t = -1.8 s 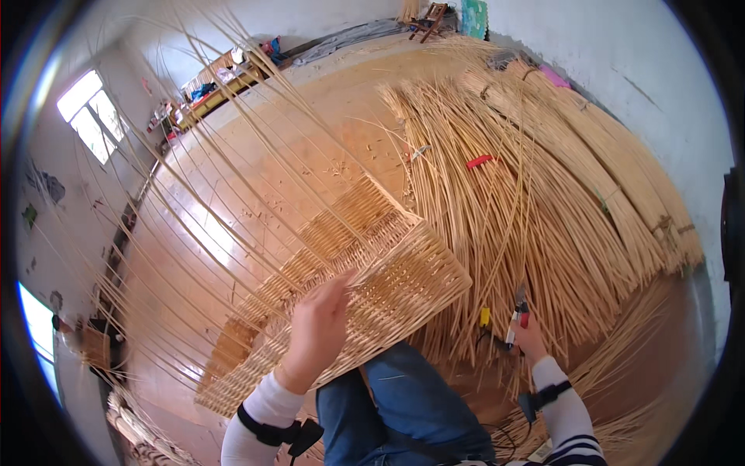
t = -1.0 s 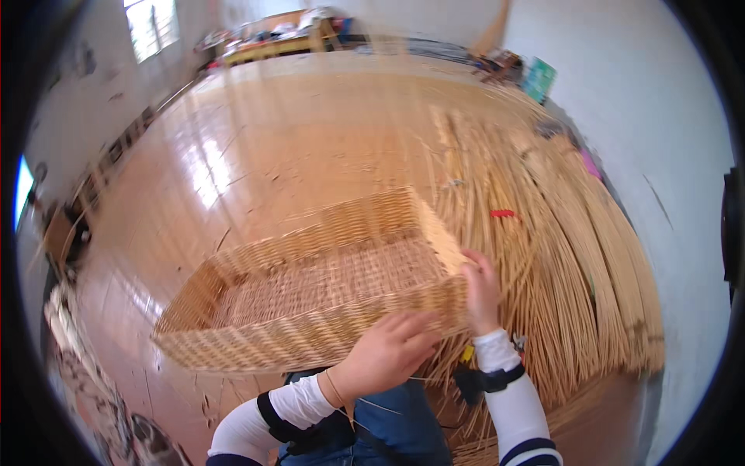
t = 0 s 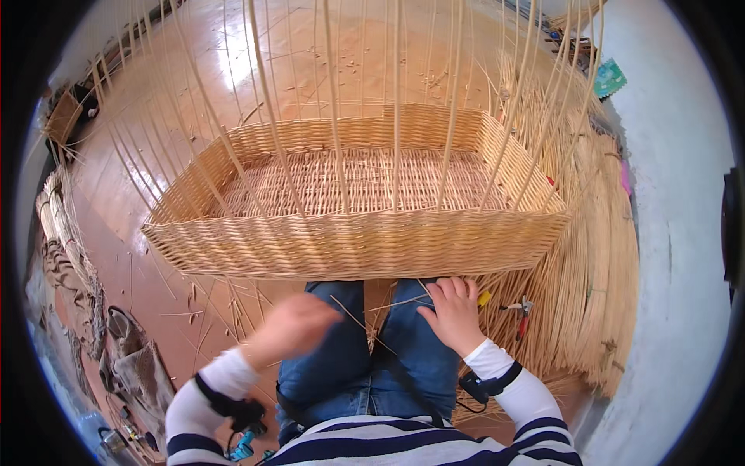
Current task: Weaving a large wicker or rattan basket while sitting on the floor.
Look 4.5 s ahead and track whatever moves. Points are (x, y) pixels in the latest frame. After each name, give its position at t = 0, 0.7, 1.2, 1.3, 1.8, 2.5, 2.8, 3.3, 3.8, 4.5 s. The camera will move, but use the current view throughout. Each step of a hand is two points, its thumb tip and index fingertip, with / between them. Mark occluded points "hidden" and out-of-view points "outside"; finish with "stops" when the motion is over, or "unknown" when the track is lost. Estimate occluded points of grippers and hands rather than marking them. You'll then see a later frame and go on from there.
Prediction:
large rectangular wicker basket: (361, 198) (312, 201) (321, 200) (319, 196) (334, 188) (323, 151) (335, 160) (357, 177) (387, 188) (397, 174)
left hand: (320, 328)/(333, 319) (251, 351)/(242, 345) (195, 304)/(194, 297) (153, 250)/(155, 248) (160, 275)/(159, 270) (247, 345)/(228, 327) (363, 327)/(336, 294) (196, 289)/(194, 275) (254, 297)/(261, 289) (395, 336)/(393, 314)
right hand: (422, 311)/(430, 289) (529, 235)/(494, 244) (380, 323)/(370, 317) (411, 309)/(400, 302) (427, 255)/(418, 249) (338, 282)/(326, 266) (395, 262)/(380, 247) (465, 252)/(447, 245) (489, 262)/(477, 250) (493, 248)/(469, 233)

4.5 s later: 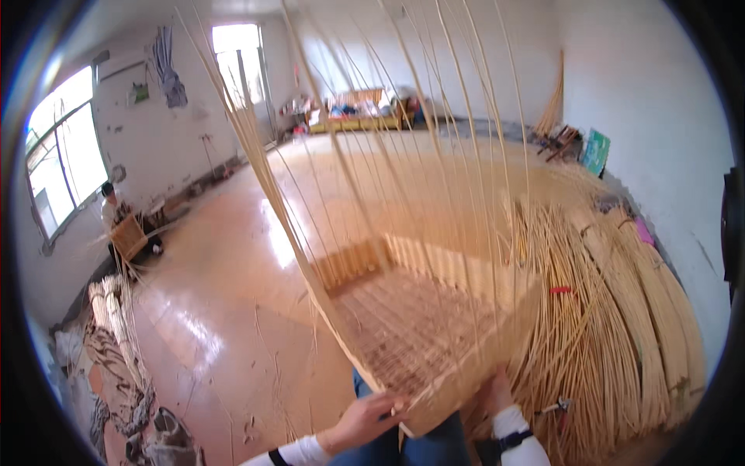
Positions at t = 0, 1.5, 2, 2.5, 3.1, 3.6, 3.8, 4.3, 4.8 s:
large rectangular wicker basket: (419, 326) (387, 320) (391, 319) (412, 311) (399, 312) (390, 315) (384, 315) (374, 337) (386, 343)
left hand: (406, 417)/(405, 404) (357, 351)/(361, 372) (352, 359)/(382, 371) (322, 351)/(343, 355) (373, 309)/(393, 321) (415, 362)/(413, 345) (400, 365)/(394, 343) (379, 400)/(378, 368) (362, 398)/(361, 378)
right hand: (498, 360)/(479, 355) (415, 397)/(414, 390) (411, 390)/(412, 382) (386, 392)/(389, 383) (427, 298)/(437, 282) (403, 272)/(402, 284) (432, 291)/(433, 283) (428, 307)/(421, 275) (485, 316)/(490, 291)

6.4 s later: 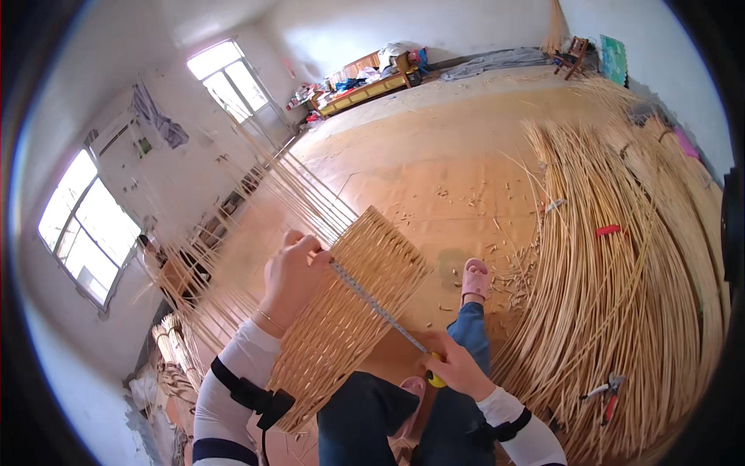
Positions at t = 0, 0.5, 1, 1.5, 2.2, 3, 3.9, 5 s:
large rectangular wicker basket: (338, 315) (342, 310) (351, 319) (350, 318) (354, 312) (345, 336) (330, 338) (311, 340)
yellow tape measure: (435, 376) (427, 343) (436, 340) (447, 327) (439, 319) hidden (575, 449) (575, 449)
left hand: (329, 254)/(322, 253) (332, 241)/(329, 243) (340, 267)/(334, 249) (358, 254)/(349, 226) (342, 278)/(334, 239) (314, 410)/(317, 406) (339, 355)/(332, 326) (342, 369)/(343, 356)
right hand: (421, 358)/(422, 336) (413, 314)/(408, 318) (423, 319)/(423, 321) (432, 301)/(429, 306) (433, 306)/(430, 304) (606, 432)/(611, 423) (366, 284)/(370, 279) (337, 309)/(354, 332)

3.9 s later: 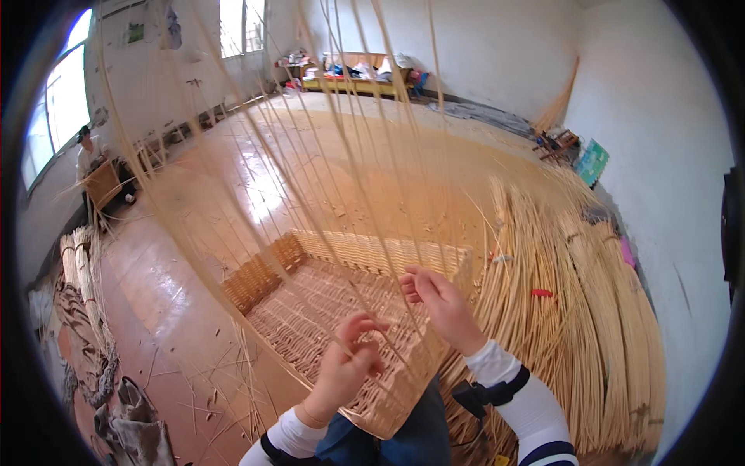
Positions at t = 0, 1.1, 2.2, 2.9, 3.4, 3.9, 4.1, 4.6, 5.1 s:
large rectangular wicker basket: (343, 324) (318, 322) (424, 331) (443, 339) (451, 333) (445, 338) (445, 338) (440, 334) (440, 330)
yellow tape measure: (502, 460) (502, 460) (502, 460) (498, 460) (493, 465) outside outside outside outside
left hand: (376, 345)/(368, 313) (388, 361)/(387, 347) (400, 360)/(400, 350) (444, 322)/(438, 314) (463, 344)/(459, 336) (429, 383)/(439, 370) (401, 404)/(405, 406) (369, 367)/(390, 381) (370, 365)/(394, 379)
right hand: (423, 279)/(412, 274) (398, 298)/(396, 323) (428, 454)/(424, 437) outside/(491, 465) outside/(498, 462) outside outside (485, 441)/(486, 440) (455, 419)/(457, 409)

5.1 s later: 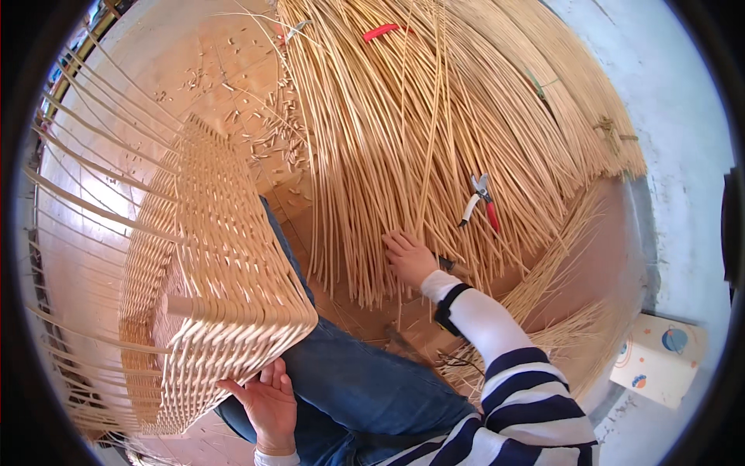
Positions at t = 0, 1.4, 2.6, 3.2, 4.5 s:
large rectangular wicker basket: (209, 280) (163, 293) (254, 241) (268, 240) hidden
small bunch of wicker rods: hidden (526, 289) (526, 289) (526, 286) (572, 297)
left hand: (221, 376)/(258, 350) (54, 316)/(79, 299) (165, 271)/(176, 255) (225, 323)/(211, 302) unknown
right hand: (393, 262)/(385, 249) (460, 350)/(458, 344) (504, 305)/(506, 298) (506, 298)/(505, 301) (555, 304)/(551, 303)

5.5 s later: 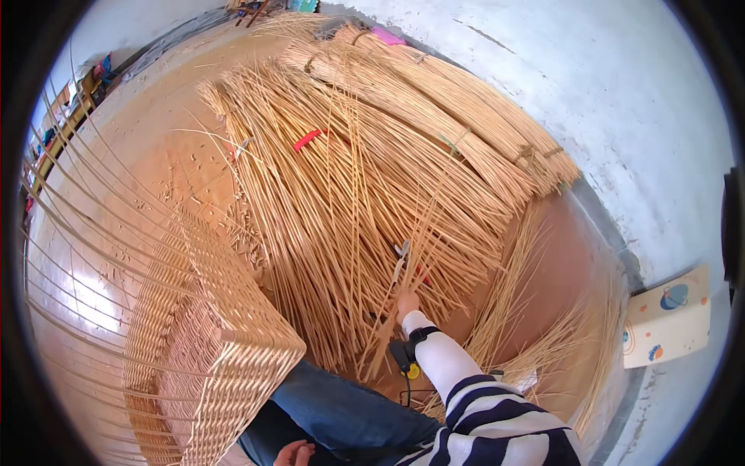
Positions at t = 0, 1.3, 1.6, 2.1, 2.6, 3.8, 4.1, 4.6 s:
small bunch of wicker rods: (410, 270) (394, 285) (400, 286) (406, 284) (404, 284) hidden hidden hidden
single long wicker rod: hidden hidden hidden (395, 315) (325, 286) (294, 426) (252, 349) (308, 329)
left hand: (309, 449)/(311, 442) (294, 444)/(293, 439) (298, 447)/(298, 443) (354, 385)/(350, 372) (329, 410)/(335, 412) outside outside (299, 457)/(306, 450)
right hand: (405, 285)/(397, 290) (407, 291)/(415, 278) (400, 299)/(405, 302) (398, 310)/(394, 311) (401, 300)/(399, 304) (273, 368)/(266, 379) (236, 359)/(228, 360) (302, 409)/(285, 404)

